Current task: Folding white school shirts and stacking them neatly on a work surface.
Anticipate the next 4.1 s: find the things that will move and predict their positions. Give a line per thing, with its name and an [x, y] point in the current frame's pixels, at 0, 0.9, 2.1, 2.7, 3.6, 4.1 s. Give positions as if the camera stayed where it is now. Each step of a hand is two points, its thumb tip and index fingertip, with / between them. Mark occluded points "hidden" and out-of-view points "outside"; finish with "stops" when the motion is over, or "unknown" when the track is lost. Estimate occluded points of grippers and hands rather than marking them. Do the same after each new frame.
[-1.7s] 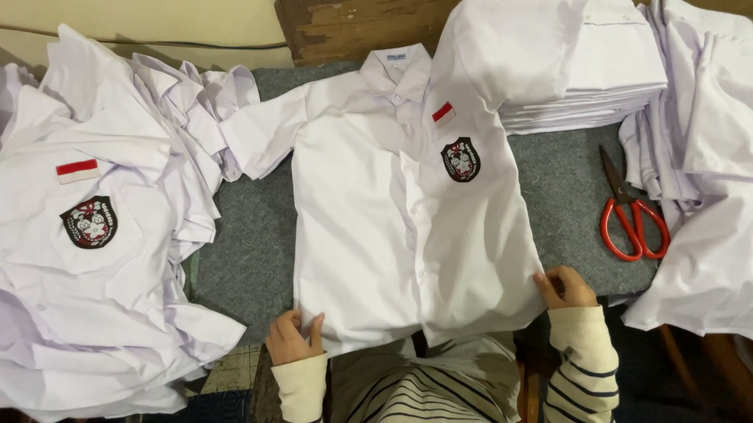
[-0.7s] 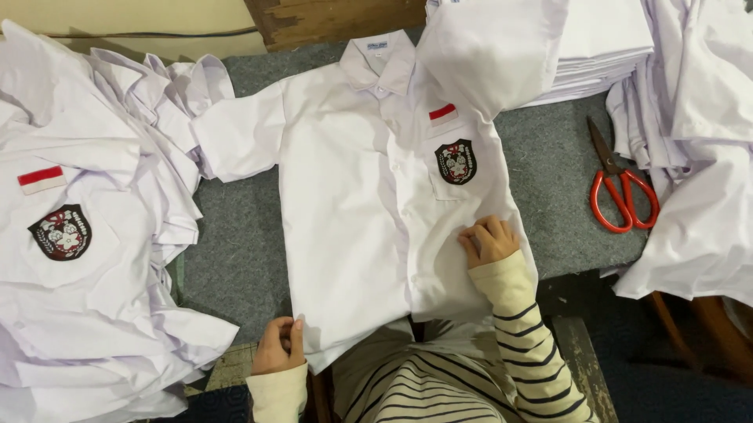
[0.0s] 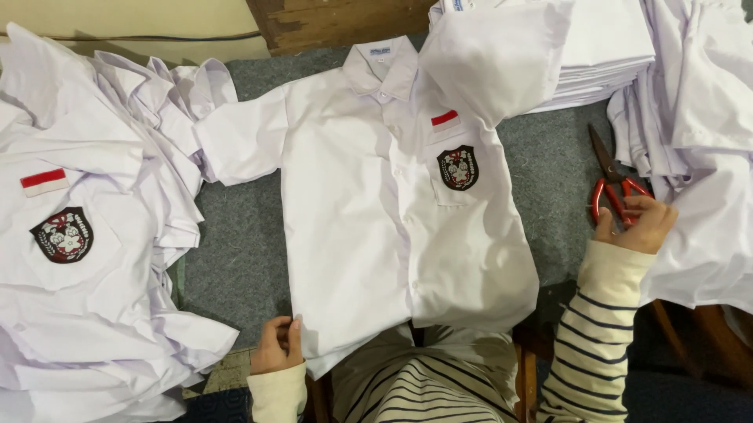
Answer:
white short-sleeved school shirt with badge: [400, 194] [404, 209] [407, 249] [410, 243] stops
left hand: [297, 323]/[288, 323] [312, 343]/[299, 345] [284, 346]/[282, 339] [255, 240]/[226, 250] [236, 266]/[197, 253] [243, 232]/[224, 216]
right hand: [607, 213]/[623, 205] [528, 305]/[538, 292] [554, 286]/[547, 273] [566, 192]/[595, 181] [587, 210]/[620, 190] [546, 155]/[547, 143]

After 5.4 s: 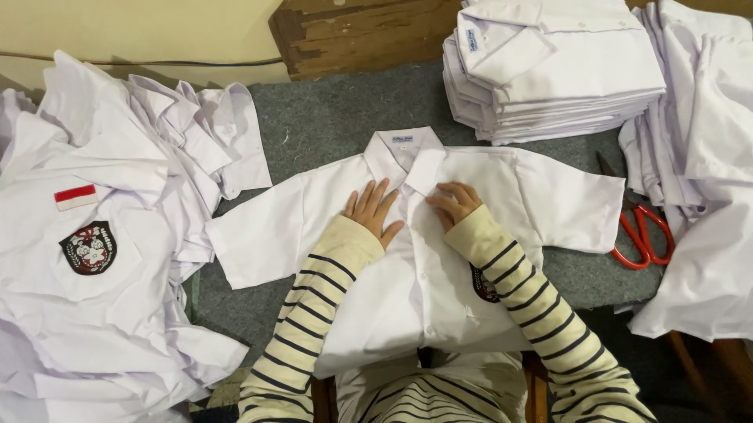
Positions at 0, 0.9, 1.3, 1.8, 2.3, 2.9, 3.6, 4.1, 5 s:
left hand: [401, 224]/[394, 193] [391, 328]/[390, 315] [381, 330]/[381, 318] [367, 342]/[364, 329] [306, 362]/[285, 363] [303, 369]/[299, 378] [313, 356]/[291, 350] [419, 247]/[413, 212] [432, 210]/[430, 180]
right hand: [438, 209]/[433, 197] [438, 205]/[440, 207] [448, 160]/[448, 163] [416, 25]/[425, 29] [559, 265]/[561, 263] [565, 323]/[567, 335] [537, 326]/[564, 317] [432, 341]/[422, 324] [421, 178]/[421, 161]

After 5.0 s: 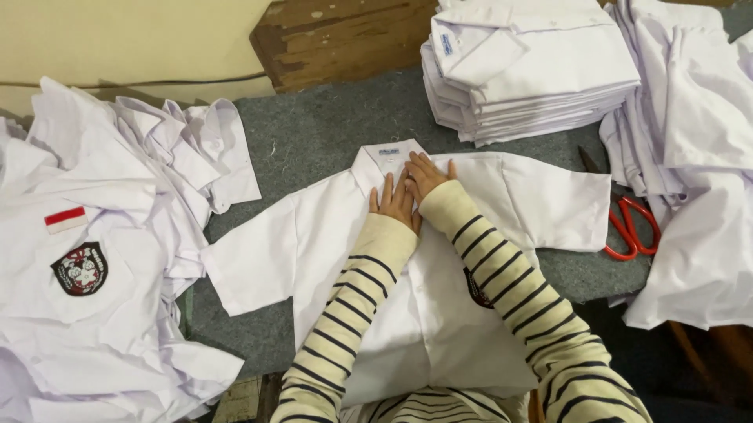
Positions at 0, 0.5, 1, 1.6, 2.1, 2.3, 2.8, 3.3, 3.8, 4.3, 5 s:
left hand: [418, 211]/[414, 181] [420, 143]/[406, 151] [416, 142]/[407, 147] [414, 145]/[406, 148] [413, 145]/[406, 147] [413, 145]/[406, 147] [369, 151]/[367, 139] [354, 194]/[345, 176] [349, 168]/[348, 169] [348, 168]/[351, 166] [344, 163]/[326, 169]
right hand: [407, 179]/[406, 163] [443, 158]/[446, 152] [463, 152]/[470, 147] [517, 163]/[542, 147] [428, 176]/[430, 152] [429, 178]/[433, 152] [435, 166]/[435, 136] [357, 155]/[371, 156] [364, 154]/[374, 153] [364, 153]/[369, 152] [360, 156]/[372, 158]

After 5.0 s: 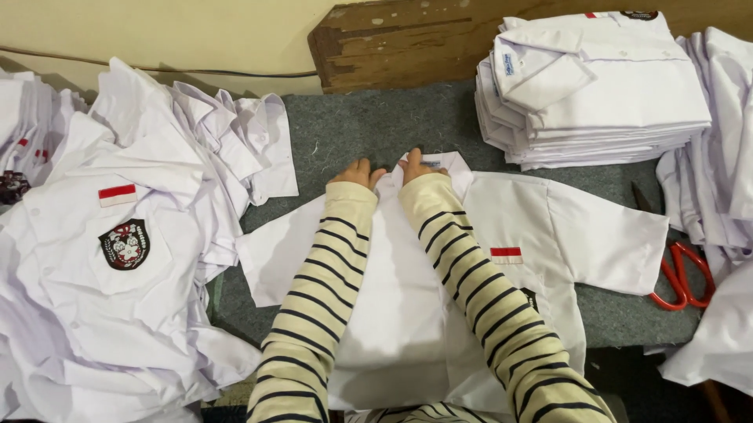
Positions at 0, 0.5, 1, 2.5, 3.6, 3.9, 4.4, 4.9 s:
left hand: [383, 169]/[364, 173] [290, 215]/[273, 221] [328, 247]/[305, 224] [389, 171]/[384, 170] [385, 175]/[383, 172] [383, 173]/[381, 170] [418, 173]/[419, 163] [417, 177]/[414, 149]
right hand: [400, 163]/[411, 166] [399, 165]/[410, 167] [399, 163]/[411, 166] [415, 176]/[421, 166] [401, 161]/[407, 158] [400, 161]/[405, 158] [434, 163]/[429, 154] [436, 172]/[438, 148]

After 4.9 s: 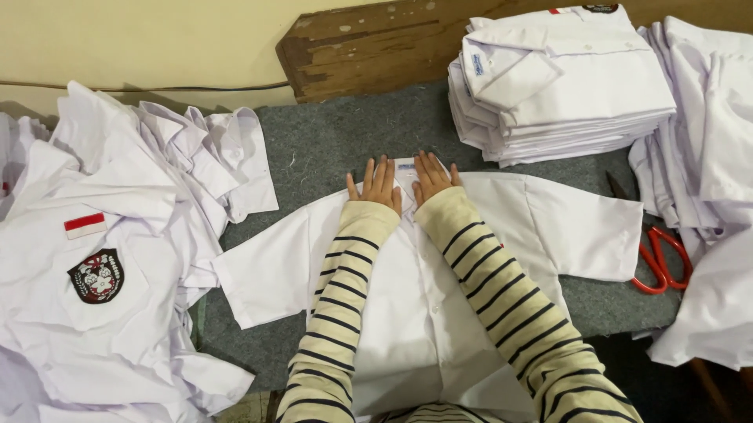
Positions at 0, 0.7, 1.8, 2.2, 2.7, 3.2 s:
left hand: [396, 190]/[392, 163] [420, 239]/[425, 210] [381, 238]/[370, 205] [284, 257]/[286, 236] [259, 266]/[248, 245] [279, 229]/[271, 222]
right hand: [416, 184]/[416, 159] [429, 276]/[433, 242] [481, 222]/[491, 193] [561, 226]/[574, 205] [565, 220]/[588, 199] [550, 194]/[564, 183]

